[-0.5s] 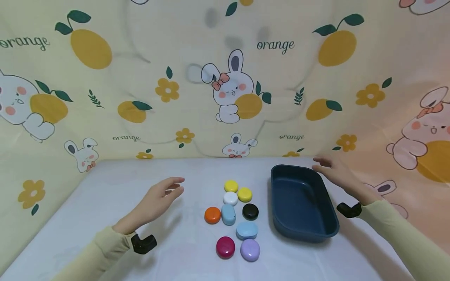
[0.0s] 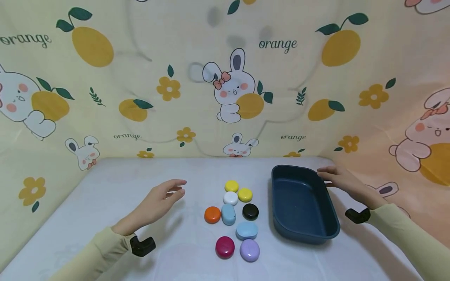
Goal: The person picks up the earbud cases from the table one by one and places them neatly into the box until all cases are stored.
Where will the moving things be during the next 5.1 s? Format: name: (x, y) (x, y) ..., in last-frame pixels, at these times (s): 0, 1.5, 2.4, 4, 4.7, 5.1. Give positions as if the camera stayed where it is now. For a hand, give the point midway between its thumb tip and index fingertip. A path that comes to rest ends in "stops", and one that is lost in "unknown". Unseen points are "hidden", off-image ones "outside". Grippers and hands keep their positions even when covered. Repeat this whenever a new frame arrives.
dark blue plastic box: (304, 204) (305, 223) stops
orange earbud case: (212, 215) (212, 215) (212, 215) (212, 214) (220, 199) (244, 190)
left hand: (191, 187) (208, 203) (217, 209) (220, 214) (228, 200) (251, 191)
right hand: (320, 171) (319, 188) (319, 190) (321, 192) unknown

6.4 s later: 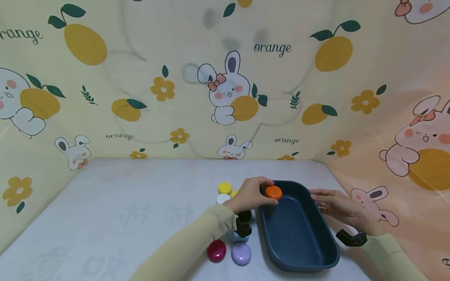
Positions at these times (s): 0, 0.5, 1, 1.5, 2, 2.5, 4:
orange earbud case: (274, 193) (269, 203) stops
left hand: (280, 192) (272, 186) (243, 192) (227, 201) (224, 222) (223, 235) (224, 248)

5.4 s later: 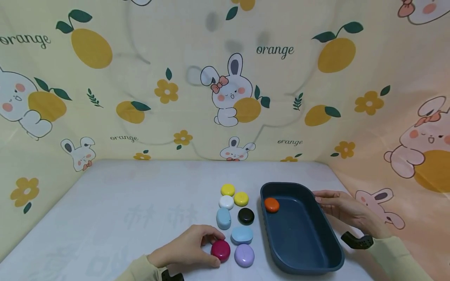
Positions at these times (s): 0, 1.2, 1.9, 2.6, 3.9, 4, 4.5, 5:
magenta earbud case: (221, 251) (220, 248) (255, 213) (282, 200) (295, 204) stops
left hand: (228, 249) (227, 247) (262, 214) (288, 199) (285, 188) (280, 186) (248, 193) (249, 245)

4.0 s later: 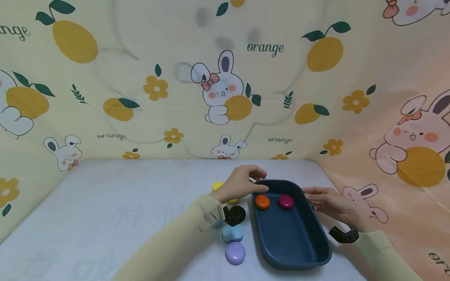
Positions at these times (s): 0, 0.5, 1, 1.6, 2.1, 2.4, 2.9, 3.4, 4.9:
lavender earbud case: (235, 253) (235, 253) (235, 253) (235, 253) (235, 253) (235, 253) (235, 256) (235, 258) (241, 235)
left hand: (271, 183) (239, 191) (240, 243) (239, 252) (239, 251) (239, 253) (239, 255) (241, 257) (247, 235)

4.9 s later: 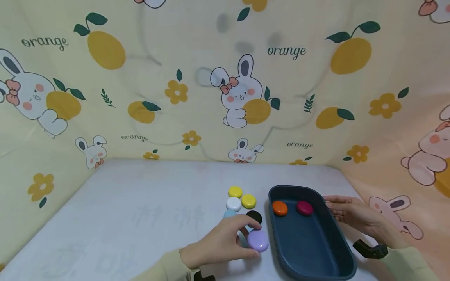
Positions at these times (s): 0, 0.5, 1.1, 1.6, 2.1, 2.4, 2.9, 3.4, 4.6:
lavender earbud case: (258, 240) (272, 211) (284, 207) (288, 214) (282, 224) stops
left hand: (265, 241) (278, 212) (291, 207) (294, 213) (287, 204) (272, 193) (241, 197) (236, 212) (237, 217)

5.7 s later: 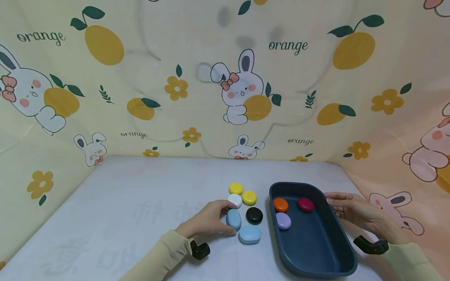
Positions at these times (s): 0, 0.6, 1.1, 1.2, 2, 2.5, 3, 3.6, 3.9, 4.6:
light blue oval earbud case: (233, 219) (233, 219) (234, 217) (234, 216) (234, 212) (243, 206) (288, 210) (304, 213) (304, 214) (309, 227)
left hand: (241, 220) (241, 219) (241, 216) (241, 215) (241, 212) (251, 205) (294, 208) (310, 211) (310, 212) (305, 202)

